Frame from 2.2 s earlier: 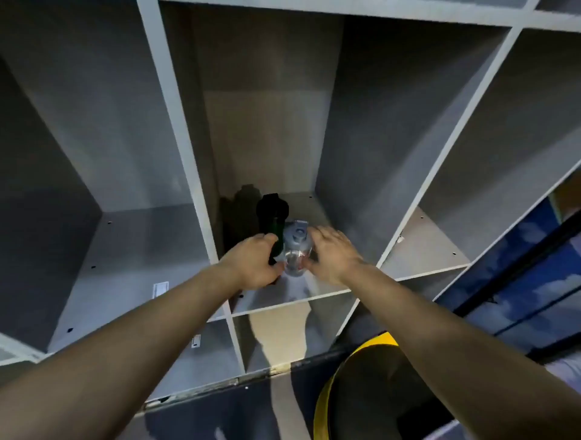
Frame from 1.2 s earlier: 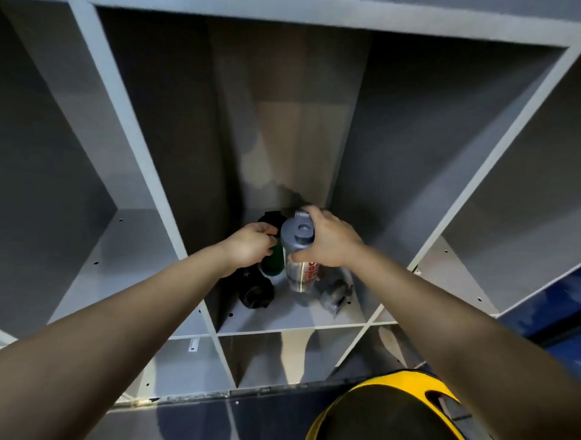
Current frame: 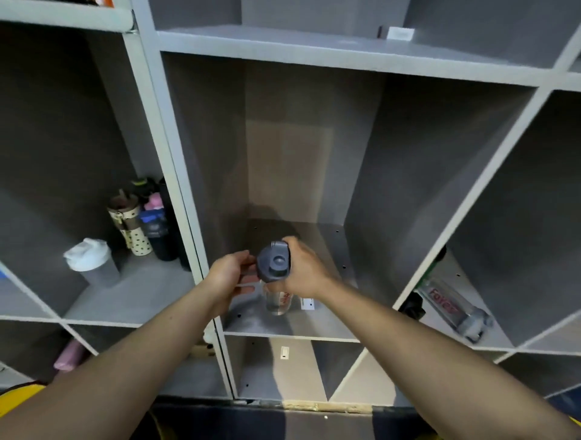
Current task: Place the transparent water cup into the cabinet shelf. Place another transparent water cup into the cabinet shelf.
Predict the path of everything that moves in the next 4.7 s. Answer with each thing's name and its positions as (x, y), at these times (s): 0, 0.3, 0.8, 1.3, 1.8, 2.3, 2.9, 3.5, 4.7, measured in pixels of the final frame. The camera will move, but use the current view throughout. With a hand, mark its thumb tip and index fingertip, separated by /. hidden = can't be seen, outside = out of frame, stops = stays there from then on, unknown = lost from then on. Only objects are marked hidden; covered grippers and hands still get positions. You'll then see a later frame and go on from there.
clear shaker bottle with gray lid and red lettering: (276, 277) (260, 284) (256, 282) stops
clear shaker bottle with gray lid and carry loop: (456, 308) (456, 308) (456, 308) (456, 308) (456, 308) (456, 308) (440, 301) (493, 301) (329, 284)
left hand: (245, 253)/(259, 261) (239, 258)/(253, 264) (240, 259)/(249, 265) (266, 247)/(265, 243) (453, 304)/(431, 309) (505, 304)/(494, 290) (464, 312)/(450, 302) (517, 311)/(500, 277) (359, 298)/(333, 259)
right hand: (266, 291)/(278, 249) (256, 293)/(265, 258) (252, 293)/(259, 258) (276, 276)/(284, 239) (448, 316)/(454, 320) (515, 319)/(507, 303) (462, 329)/(466, 302) (512, 289)/(518, 288) (334, 276)/(362, 203)

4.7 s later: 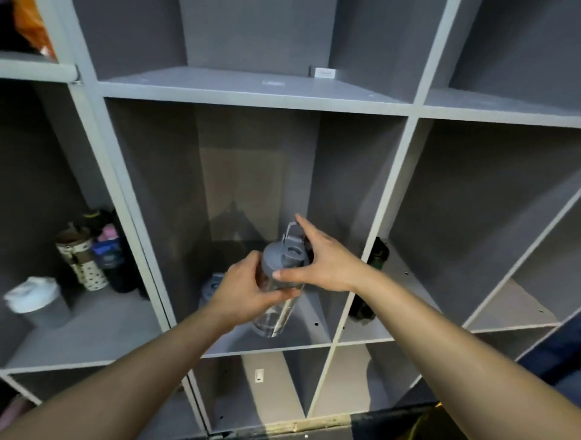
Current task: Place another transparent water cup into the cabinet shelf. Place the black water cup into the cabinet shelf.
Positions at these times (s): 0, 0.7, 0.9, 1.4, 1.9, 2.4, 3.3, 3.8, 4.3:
clear shaker bottle with gray lid and carry loop: (279, 289) (266, 283) (265, 290) (265, 293) (270, 295) stops
black shaker bottle with gold logo: (361, 309) (361, 309) (361, 309) (361, 309) (361, 309) (361, 309) (360, 289) (380, 293) (457, 268)
left hand: (298, 293)/(277, 264) (246, 273)/(250, 269) (246, 264)/(254, 273) (244, 263)/(250, 278) (262, 265)/(266, 265) (393, 294)/(383, 302) (372, 293)/(364, 289) (386, 292)/(377, 282) (475, 282)/(447, 245)
right hand: (274, 277)/(298, 213) (263, 291)/(267, 261) (260, 302)/(265, 272) (259, 303)/(266, 274) (273, 289)/(277, 261) (407, 295)/(405, 299) (363, 315)/(363, 290) (378, 299)/(375, 290) (444, 238)/(439, 255)

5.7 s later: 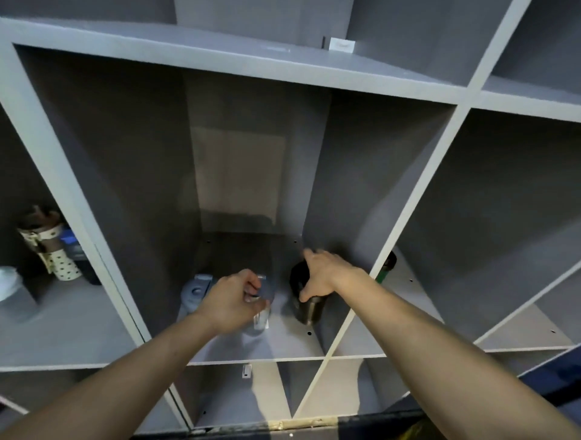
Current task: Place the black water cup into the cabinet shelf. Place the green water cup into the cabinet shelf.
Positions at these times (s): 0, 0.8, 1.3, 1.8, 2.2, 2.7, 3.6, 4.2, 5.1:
black shaker bottle with gold logo: (308, 292) (297, 305) stops
green shaker bottle with black lid: (387, 266) (387, 266) (387, 266) (387, 266) (387, 266) (373, 271) (472, 311) (261, 305) (209, 246)
left hand: (268, 301)/(259, 289) (262, 303)/(253, 298) (282, 292)/(281, 284) (417, 327)/(420, 326) (405, 278)/(387, 261) (377, 258)/(378, 256) (444, 265)/(454, 272) (241, 257)/(253, 262) (187, 234)/(198, 237)
right hand: (300, 300)/(306, 261) (306, 312)/(295, 278) (298, 286)/(294, 267) (432, 308)/(454, 326) (426, 275)/(421, 259) (374, 277)/(372, 240) (474, 312)/(458, 252) (240, 312)/(257, 240) (195, 248)/(210, 214)

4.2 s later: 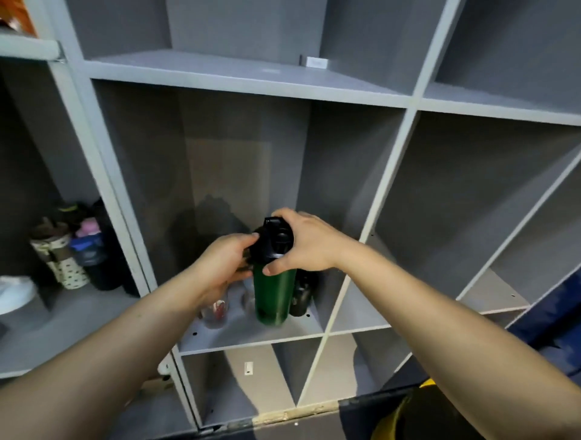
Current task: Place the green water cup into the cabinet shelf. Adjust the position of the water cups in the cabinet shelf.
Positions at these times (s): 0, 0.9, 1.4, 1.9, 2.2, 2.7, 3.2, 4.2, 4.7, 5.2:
clear shaker bottle with gray lid and red lettering: (214, 310) (214, 310) (214, 310) (214, 310) (214, 310) (214, 295) stops
clear shaker bottle with gray lid and carry loop: (249, 298) (249, 298) (249, 298) (249, 298) (249, 298) (249, 298) (249, 298) (249, 298) (260, 287) (259, 289)
green shaker bottle with black lid: (274, 274) (214, 245) (215, 254) stops
left hand: (257, 235)/(266, 239) (196, 232)/(205, 234) (201, 232)/(209, 241) (199, 233)/(208, 241) (191, 240)/(206, 247) (187, 271)/(205, 277) (187, 281)/(200, 284) (202, 266)/(199, 263) (250, 282)/(249, 267) (250, 288)/(250, 273)
right hand: (263, 273)/(268, 222) (203, 243)/(212, 214) unknown

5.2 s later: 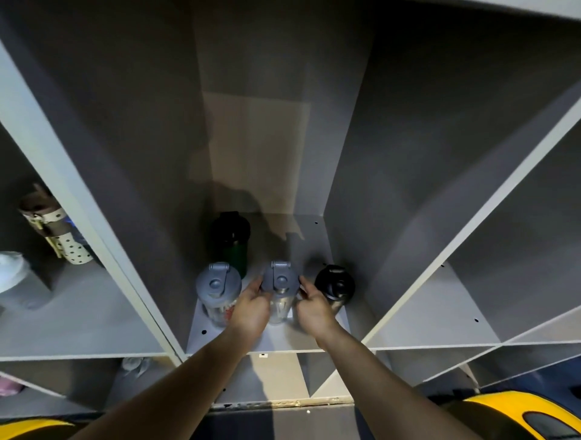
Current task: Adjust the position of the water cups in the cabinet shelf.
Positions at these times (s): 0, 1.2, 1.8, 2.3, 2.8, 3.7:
left hand: (269, 296)/(271, 276) (269, 289)/(267, 266) (321, 296)/(319, 275) (322, 307)/(329, 280) (321, 309)/(322, 281) (326, 310)/(330, 286)
right hand: (293, 305)/(294, 277) (304, 305)/(307, 276) (335, 300)/(343, 275) (338, 300)/(334, 280) (337, 305)/(333, 282) (341, 307)/(343, 282)

